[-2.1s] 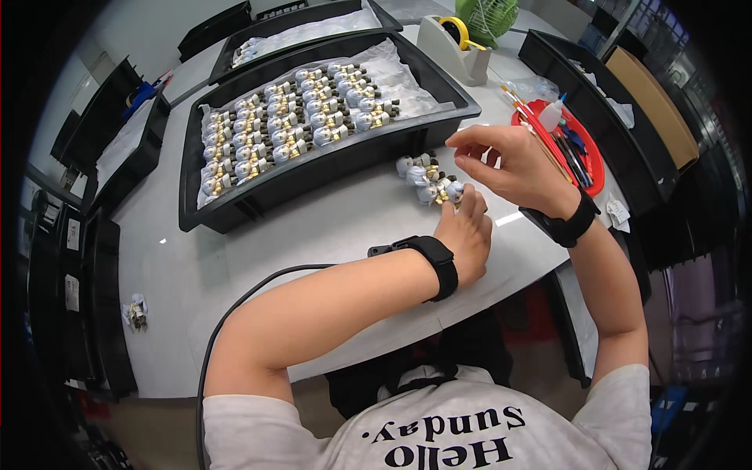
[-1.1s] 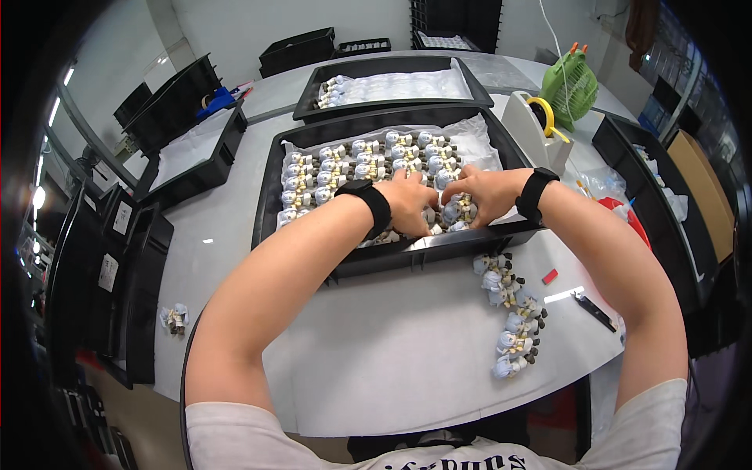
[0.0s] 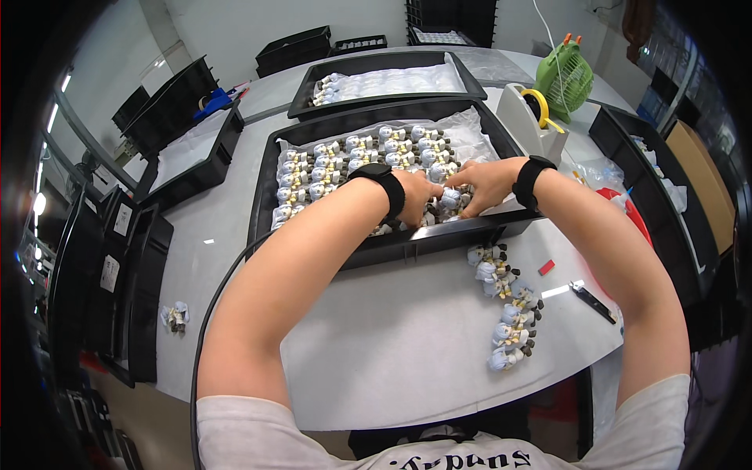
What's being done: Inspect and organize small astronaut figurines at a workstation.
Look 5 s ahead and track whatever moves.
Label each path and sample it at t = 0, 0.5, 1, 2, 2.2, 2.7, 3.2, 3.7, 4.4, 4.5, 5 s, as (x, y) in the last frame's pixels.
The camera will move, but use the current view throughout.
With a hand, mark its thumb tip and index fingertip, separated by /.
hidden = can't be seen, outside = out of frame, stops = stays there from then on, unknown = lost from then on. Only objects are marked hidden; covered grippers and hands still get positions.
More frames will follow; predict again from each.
bunch of blue-haired figurines: (428, 209) (424, 207) (406, 170) (356, 312) stops
bunch of blue-haired figurines: (454, 200) (454, 199) (457, 201) (432, 303) (427, 302) (437, 294) stops
bunch of blue-haired figurines: (437, 155) (437, 155) (437, 155) (437, 155) (437, 155) (437, 155) (431, 165) (438, 133) (451, 337) (456, 348) (458, 338)
bunch of blue-haired figurines: (399, 153) (399, 153) (399, 153) (399, 153) (399, 153) (399, 153) (405, 169) (410, 161) (411, 248) (406, 344) (359, 364)
left hand: (409, 225)/(436, 197) (412, 226)/(433, 189) (411, 223)/(427, 157) (348, 274)/(355, 222) (358, 223)/(356, 186) (411, 187)/(413, 151) (416, 189)/(407, 151) (419, 180)/(409, 161) (401, 276)/(417, 234) (381, 372)/(401, 344) (350, 399)/(367, 372)
right hand: (467, 221)/(444, 187) (453, 225)/(453, 202) (456, 219)/(456, 214) (466, 343)/(456, 325) (445, 334)/(438, 315) (447, 164)/(432, 149) (447, 185)/(418, 150) (444, 159)/(431, 133) (465, 362)/(444, 320) (464, 363)/(434, 314) (434, 140)/(425, 124)

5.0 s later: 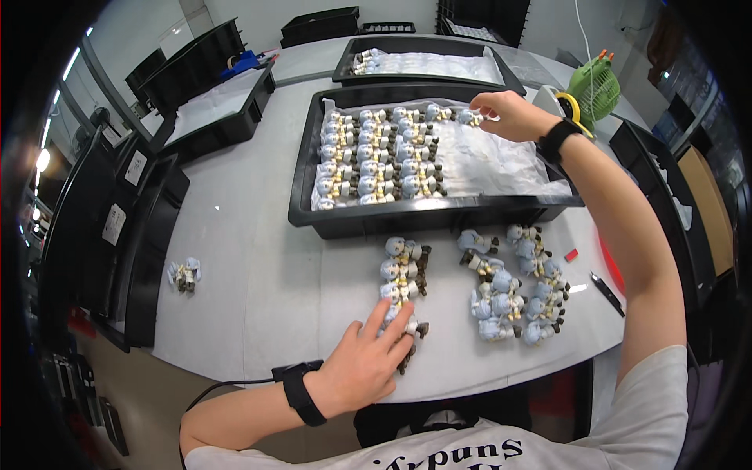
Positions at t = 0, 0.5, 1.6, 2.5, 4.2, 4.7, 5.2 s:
bunch of blue-haired figurines: (403, 331) (392, 343) stops
blue-haired figurine: (439, 113) (444, 115) (356, 287) stops
blue-haired figurine: (471, 117) hidden (539, 308) (523, 354) (511, 356) stops
left hand: (385, 371)/(408, 341) (435, 135)/(433, 121) (358, 301)/(353, 281) (520, 354)/(524, 327) (498, 346)/(512, 330) (502, 346)/(509, 330) (500, 359)/(508, 333)
right hand: (486, 124)/(478, 108) (475, 127)/(464, 123) (559, 308)/(547, 291) (549, 370)/(541, 354) (519, 380)/(522, 366) (516, 385)/(529, 370) (518, 384)/(530, 364)

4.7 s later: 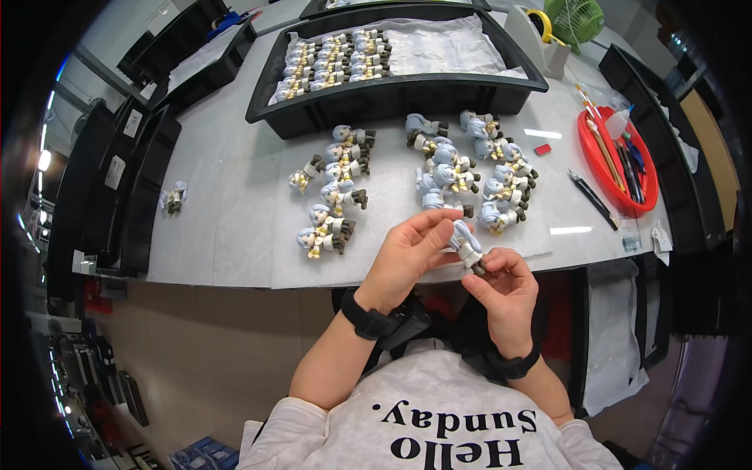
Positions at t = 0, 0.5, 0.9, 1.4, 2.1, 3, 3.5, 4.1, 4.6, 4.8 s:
blue-haired figurine: (466, 247) (464, 246) (473, 257) (562, 292) hidden hidden hidden hidden hidden hidden
blue-haired figurine: (444, 203) (444, 203) (444, 203) (444, 203) (444, 203) (440, 212) (424, 236) (435, 243) stops
left hand: (447, 223)/(461, 212) (444, 235)/(457, 212) (467, 258)/(471, 231) (517, 302)/(529, 260) unknown
right hand: (473, 278)/(488, 262) (476, 278)/(490, 255) (471, 297)/(486, 285) (563, 310)/(569, 296) (577, 279)/(578, 274) (588, 261)/(591, 256) (445, 266)/(440, 242) (449, 272)/(455, 249) stops

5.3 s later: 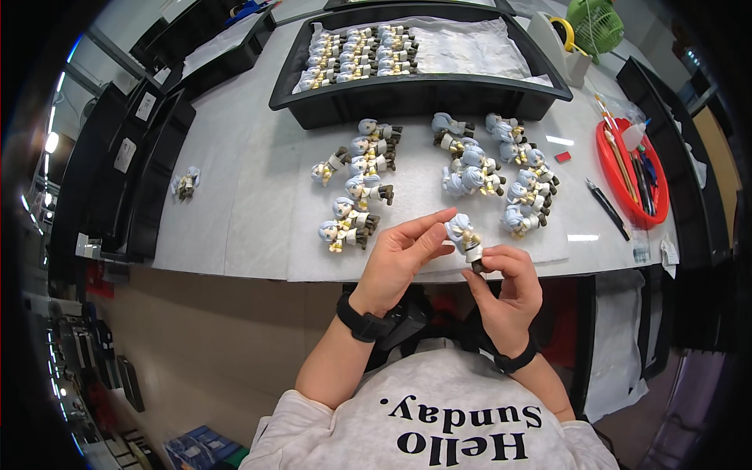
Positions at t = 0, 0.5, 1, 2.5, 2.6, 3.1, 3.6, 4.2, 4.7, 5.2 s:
blue-haired figurine: (465, 241) (485, 258) (654, 285) hidden hidden hidden hidden hidden hidden hidden
blue-haired figurine: (482, 180) (482, 180) (479, 177) (503, 249) (497, 255) (482, 243) (493, 267) (643, 283) (597, 284) hidden
blue-haired figurine: hidden hidden hidden (452, 183) (452, 183) (452, 183) (452, 183) (452, 183) (429, 190) (484, 216)
left hand: (438, 231)/(452, 212) (485, 256)/(492, 236) (463, 196)/(468, 174) (489, 233)/(503, 216) (483, 244)/(497, 225) (455, 228)/(473, 210) (480, 260)/(494, 237) (451, 217)/(456, 190) (422, 202)/(417, 174) (466, 214)/(471, 179)
right hand: (472, 273)/(488, 257) (502, 281)/(513, 252) (651, 295)/(656, 291) (542, 265)/(520, 252) (525, 265)/(499, 253) (481, 277)/(502, 250) (513, 279)/(509, 274) (635, 293)/(644, 287) (600, 288)/(604, 281) (638, 287)/(644, 285)

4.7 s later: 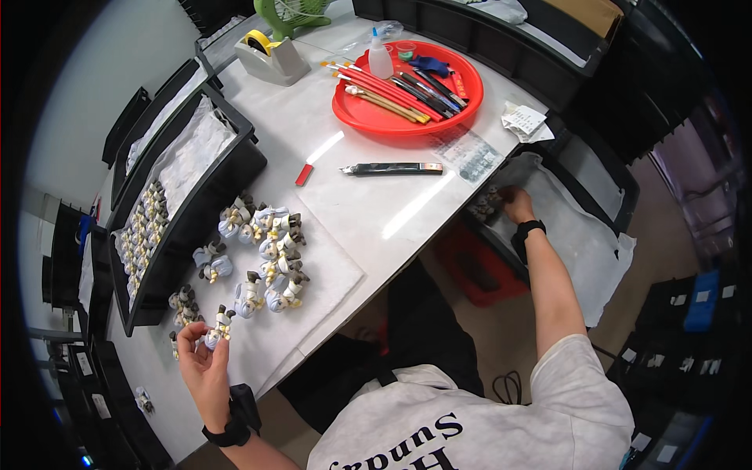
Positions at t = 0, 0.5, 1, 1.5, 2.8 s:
blue-haired figurine: (219, 329) (238, 335) (259, 347) (261, 351) (299, 362)
left hand: (222, 341)/(204, 325) (227, 344)/(218, 311) (240, 345)/(239, 321) (236, 342)/(244, 322) (283, 358)/(283, 335)
right hand: (501, 201)/(500, 191) (531, 173)/(536, 164) (297, 337)/(285, 337) (288, 346)/(282, 347) (328, 362)/(317, 337)

